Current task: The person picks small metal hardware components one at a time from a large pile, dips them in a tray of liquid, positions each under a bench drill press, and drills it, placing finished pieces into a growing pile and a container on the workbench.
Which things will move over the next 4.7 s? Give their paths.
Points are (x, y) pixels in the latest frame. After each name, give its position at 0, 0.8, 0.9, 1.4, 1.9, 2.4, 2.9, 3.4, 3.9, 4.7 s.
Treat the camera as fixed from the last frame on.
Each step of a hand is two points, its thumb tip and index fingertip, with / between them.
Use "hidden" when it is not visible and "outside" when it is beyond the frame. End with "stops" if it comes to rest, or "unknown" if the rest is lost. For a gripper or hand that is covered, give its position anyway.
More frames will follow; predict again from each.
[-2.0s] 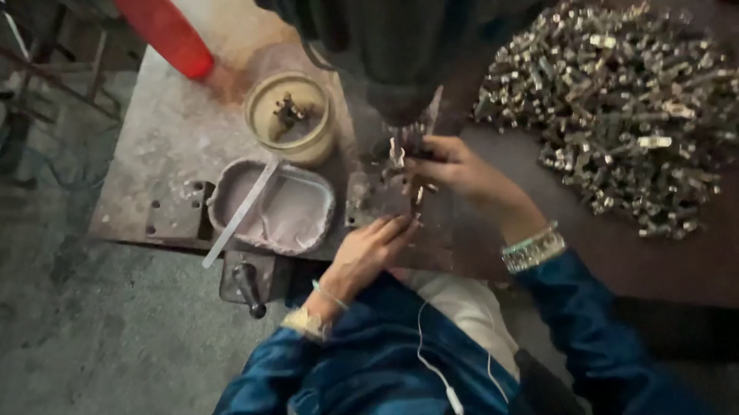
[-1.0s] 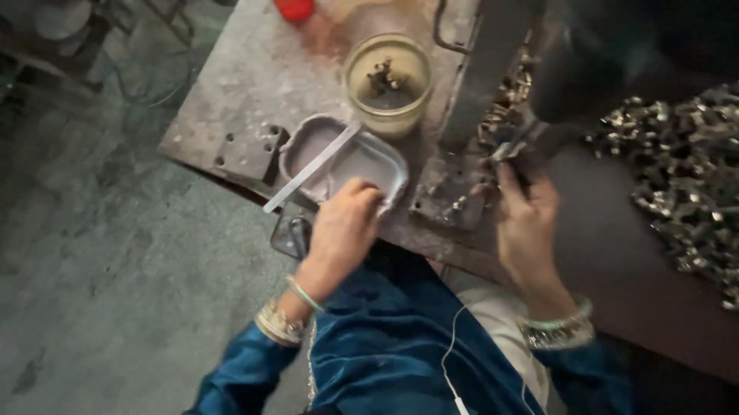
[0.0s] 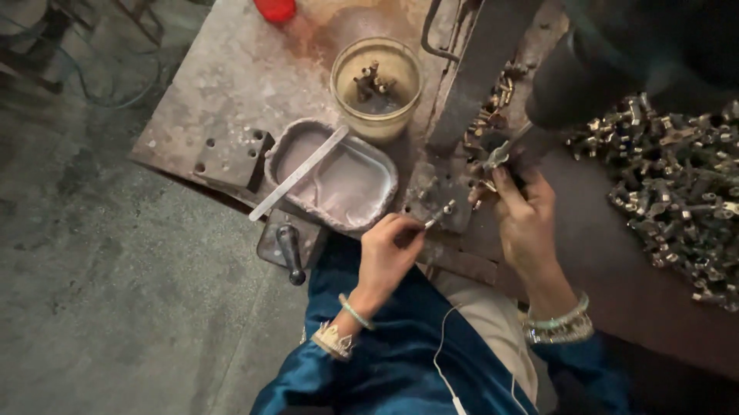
black handled holding tool: (514, 174) (510, 175) (510, 177) (512, 177) (486, 217) (483, 209) (509, 158) (492, 160) (505, 159) (509, 151)
small metal valve body: (498, 156) (496, 157) (495, 158) (492, 162) (470, 195) hidden hidden hidden hidden hidden
small metal valve body: (447, 210) (447, 210) (447, 210) (453, 209) (458, 209) (464, 209) (487, 156) (470, 151) (480, 156) (483, 147)
small metal valve body: hidden hidden hidden hidden hidden hidden hidden hidden (509, 279) (492, 258)
left hand: (421, 235)/(421, 226) (434, 211)/(429, 191) (431, 214)/(426, 194) (471, 179)/(456, 124) (461, 199)/(448, 176) (467, 214)/(464, 192) (464, 186)/(463, 157) (574, 138)/(567, 135) (513, 270)/(500, 263) (495, 265)/(501, 251)
right hand: (501, 169)/(491, 157) (496, 171)/(488, 157) (500, 170)/(493, 155) (500, 179)/(493, 160) (471, 219)/(470, 209) (467, 224)/(476, 207) (496, 165)/(486, 156) (474, 165)/(468, 147) (491, 168)/(470, 152) (494, 161)/(473, 147)

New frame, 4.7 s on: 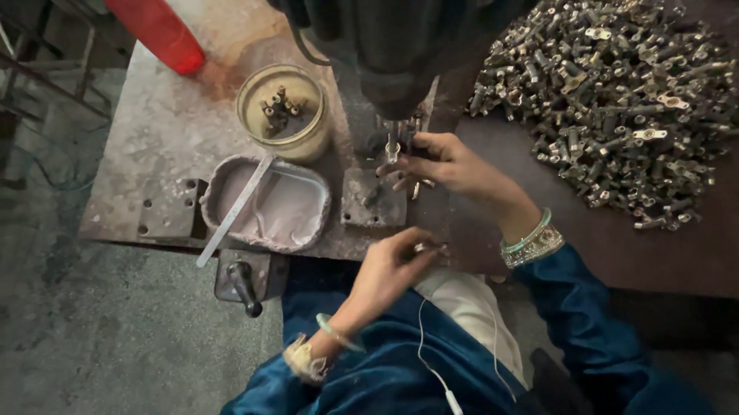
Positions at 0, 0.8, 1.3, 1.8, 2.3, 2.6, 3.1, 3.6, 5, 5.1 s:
small metal valve body: (430, 249) (417, 202) (408, 203) (410, 210) (412, 220) (412, 220) (412, 220) (396, 249) (385, 205) (385, 204)
left hand: (433, 255)/(438, 240) (406, 241)/(424, 204) (396, 234)/(412, 207) (394, 236)/(406, 206) (393, 213)/(403, 209) (396, 225)/(406, 206) (395, 243)/(403, 214) (393, 236)/(397, 231) (404, 241)/(404, 219) (388, 241)/(394, 208)
right hand: (401, 161)/(383, 152) (400, 161)/(385, 149) (405, 159)/(389, 138) (403, 170)/(388, 149) (403, 163)/(386, 154) (404, 161)/(388, 154) (406, 164)/(390, 153) (408, 163)/(392, 153) (412, 165)/(393, 151) (408, 170)/(395, 157)

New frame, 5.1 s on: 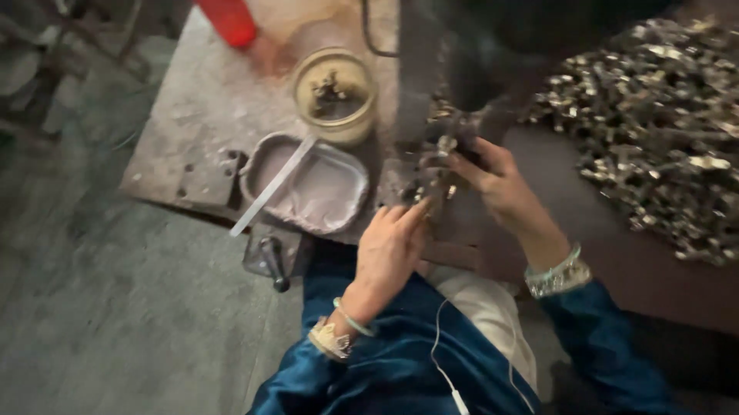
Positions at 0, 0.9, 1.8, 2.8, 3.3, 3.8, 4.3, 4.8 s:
black handled holding tool: (465, 151) (467, 165) (455, 167) (460, 170) (466, 174) (463, 169) (457, 195) (444, 200)
small metal valve body: (446, 145) (449, 152) (437, 152) (443, 155) (451, 141) (445, 155) (437, 184) hidden
small metal valve body: (418, 195) (408, 211) (408, 211) (408, 211) (408, 211) (408, 211) (408, 211) (417, 210)
small brass pin: hidden (336, 221) (410, 228) hidden hidden hidden hidden hidden
left hand: (415, 233)/(426, 201) (330, 222)/(334, 211) (408, 228)/(396, 222) (379, 234)/(371, 211) (398, 169)/(366, 118) (407, 175)/(406, 134) (406, 200)/(403, 178) (389, 183)/(384, 163)
right hand: (447, 164)/(434, 150) (450, 165)/(443, 151) (440, 165)/(431, 153) (443, 170)/(438, 160) (446, 174)/(441, 155) (449, 179)/(444, 166) (442, 202)/(437, 185) (445, 222)/(444, 198)

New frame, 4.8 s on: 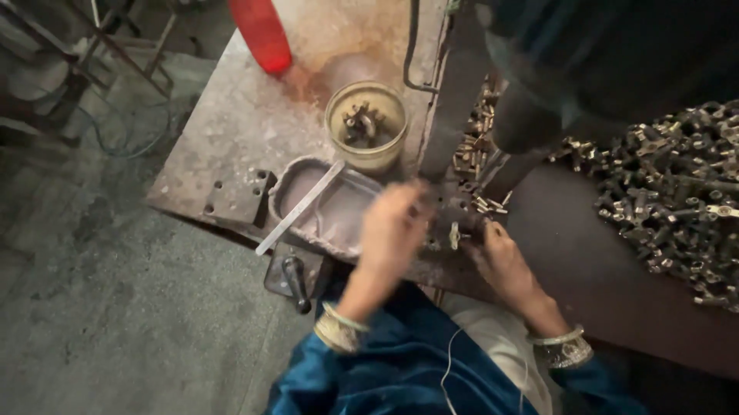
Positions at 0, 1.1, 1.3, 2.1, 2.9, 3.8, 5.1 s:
black handled holding tool: (471, 227) (481, 191) (480, 190) (487, 181) (469, 170) (459, 164) (466, 162)
small metal valve body: (455, 235) (502, 170) (512, 171) (538, 169) (512, 172) (501, 179) (465, 196)
small metal valve body: hidden hidden hidden hidden (497, 302) (468, 239) (438, 236)
handful of metal valve bodies: hidden hidden hidden (585, 225) (532, 231) stops
left hand: (428, 206)/(425, 187) (501, 283)/(505, 268) (576, 242)/(604, 214) (582, 260)/(584, 216) (471, 297)/(473, 293) (447, 249)/(448, 217) (352, 249)/(361, 241)
right hand: (470, 249)/(472, 225) (463, 195)/(464, 180) (458, 194)/(458, 179) (472, 193)/(469, 176) (444, 180)/(455, 162) (439, 186)/(459, 197) (458, 167)/(467, 162)

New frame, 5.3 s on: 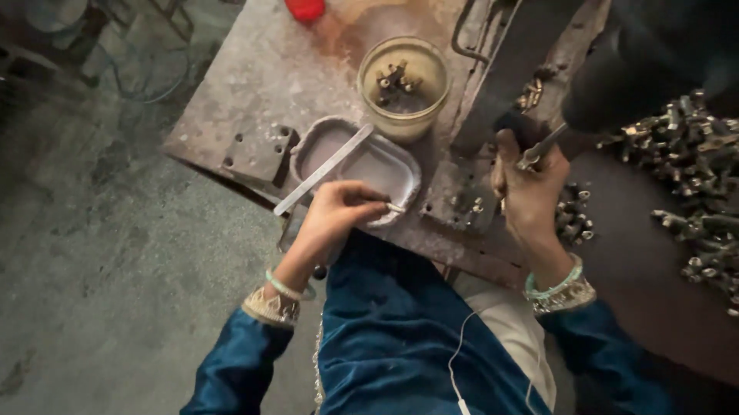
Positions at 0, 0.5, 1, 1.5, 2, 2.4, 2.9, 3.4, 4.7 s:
black handled holding tool: (516, 128) (505, 132) (505, 131) (502, 137) (497, 163) (478, 197) (501, 195) (497, 139) (504, 136)
small metal valve body: (529, 159) (519, 162) (514, 162) (516, 163) (510, 182) (432, 117) hidden hidden hidden
small metal valve body: (476, 206) (476, 206) (476, 206) (476, 206) (476, 206) (476, 206) (504, 182) (534, 157) (560, 143)
small brass pin: (395, 209) (455, 228) hidden hidden hidden hidden hidden hidden hidden
left hand: (384, 210)/(388, 202) (447, 235)/(446, 223) (460, 197)/(452, 181) (452, 210)/(447, 182) (445, 215)/(463, 184) (420, 134)/(401, 94) (494, 201)/(484, 175) (502, 193)/(494, 152) (513, 222)/(513, 212)
right hand: (504, 136)/(516, 129) (493, 138)/(498, 137) (490, 134)/(496, 137) (489, 143)/(490, 144) (483, 184)/(490, 172) (486, 228)/(482, 195) (490, 214)/(501, 194) (483, 145)/(485, 142) (477, 162)/(492, 175)

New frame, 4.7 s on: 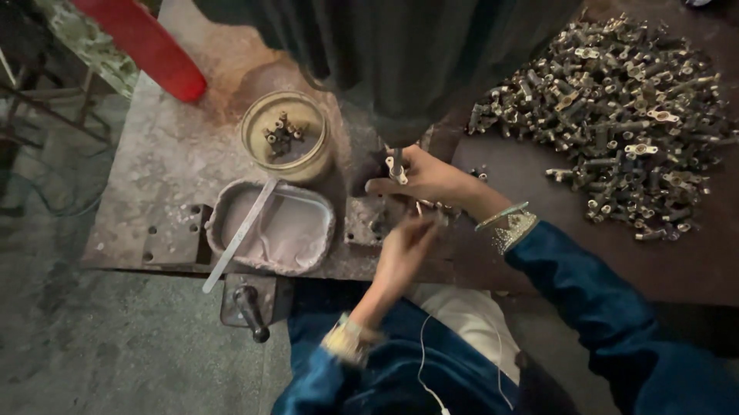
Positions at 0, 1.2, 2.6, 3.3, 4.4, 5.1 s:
black handled holding tool: (386, 161) (380, 156) (383, 155) (383, 162) (406, 221) (394, 189)
small metal valve body: (396, 169) (329, 222) (247, 219) (280, 203) (320, 247) hidden
small metal valve body: (439, 219) (390, 231) (390, 231) (390, 231) hidden (401, 201)
left hand: (432, 230)/(431, 221) (421, 287)/(426, 272) (375, 260)/(370, 252) (371, 229)/(366, 211) (381, 230)/(375, 215) (405, 221)/(382, 188)
right hand: (369, 191)/(390, 197) (378, 162)/(383, 162) (375, 162)/(381, 166) (376, 166)/(382, 172) (404, 236)/(400, 200) (392, 207)/(389, 195)

